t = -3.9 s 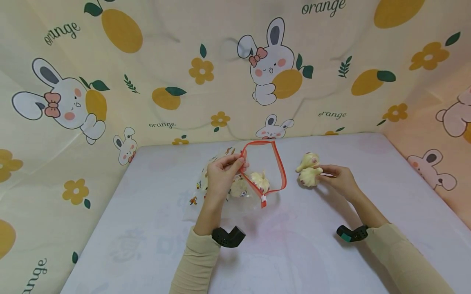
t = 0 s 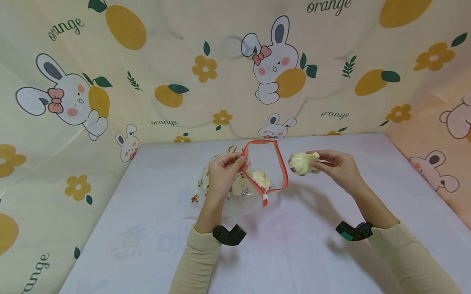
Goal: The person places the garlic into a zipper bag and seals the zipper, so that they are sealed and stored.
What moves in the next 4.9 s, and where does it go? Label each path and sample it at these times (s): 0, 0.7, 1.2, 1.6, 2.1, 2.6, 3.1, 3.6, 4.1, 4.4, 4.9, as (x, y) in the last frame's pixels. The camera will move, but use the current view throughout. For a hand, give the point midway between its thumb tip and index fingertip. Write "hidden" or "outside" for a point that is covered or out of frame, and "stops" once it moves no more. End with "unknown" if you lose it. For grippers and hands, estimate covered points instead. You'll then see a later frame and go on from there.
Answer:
garlic bulb: (300, 164) (297, 163) (296, 163) (294, 164) (291, 165) (286, 165) (281, 166) (276, 168) (272, 166) (269, 164) (267, 163)
right hand: (313, 159) (312, 159) (311, 159) (309, 160) (306, 161) (301, 162) (297, 162) (292, 163) (286, 163) (284, 162) (281, 160)

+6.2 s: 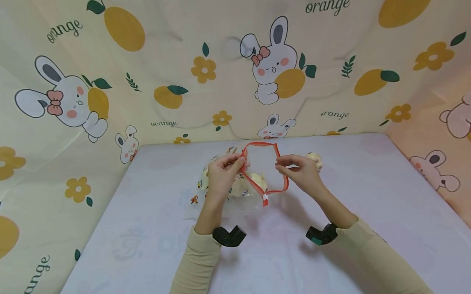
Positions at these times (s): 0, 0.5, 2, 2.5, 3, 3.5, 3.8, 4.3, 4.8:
right hand: (281, 163) (286, 164) (303, 158) (308, 157) (313, 155) (317, 153) (321, 153) stops

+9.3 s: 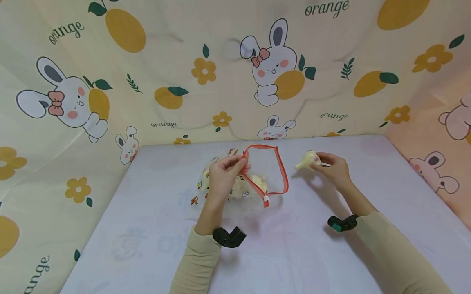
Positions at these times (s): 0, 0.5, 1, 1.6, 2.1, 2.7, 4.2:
garlic bulb: (309, 159) (306, 158) (304, 160) (302, 161) (300, 161) (295, 162) (285, 169)
right hand: (318, 159) (315, 158) (313, 160) (310, 161) (308, 162) (303, 163) (294, 169)

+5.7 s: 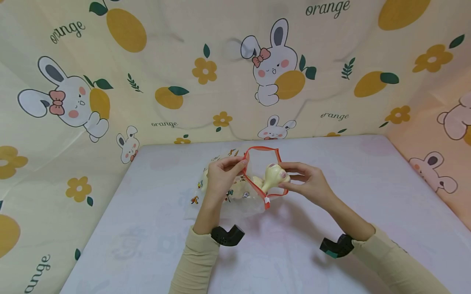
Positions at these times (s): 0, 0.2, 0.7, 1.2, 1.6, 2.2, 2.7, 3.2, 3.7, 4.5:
garlic bulb: (275, 176) (273, 176) (268, 180) (264, 181) (262, 180) (257, 188) (257, 188) (257, 188) (257, 188) hidden
left hand: (251, 160) (251, 160) (250, 160) (250, 160) (250, 160) (251, 160) (252, 160) (253, 161) (256, 162) (264, 170)
right hand: (283, 176) (282, 177) (277, 180) (274, 180) (272, 178) (269, 181) (275, 180) (275, 186) (271, 189) (287, 191)

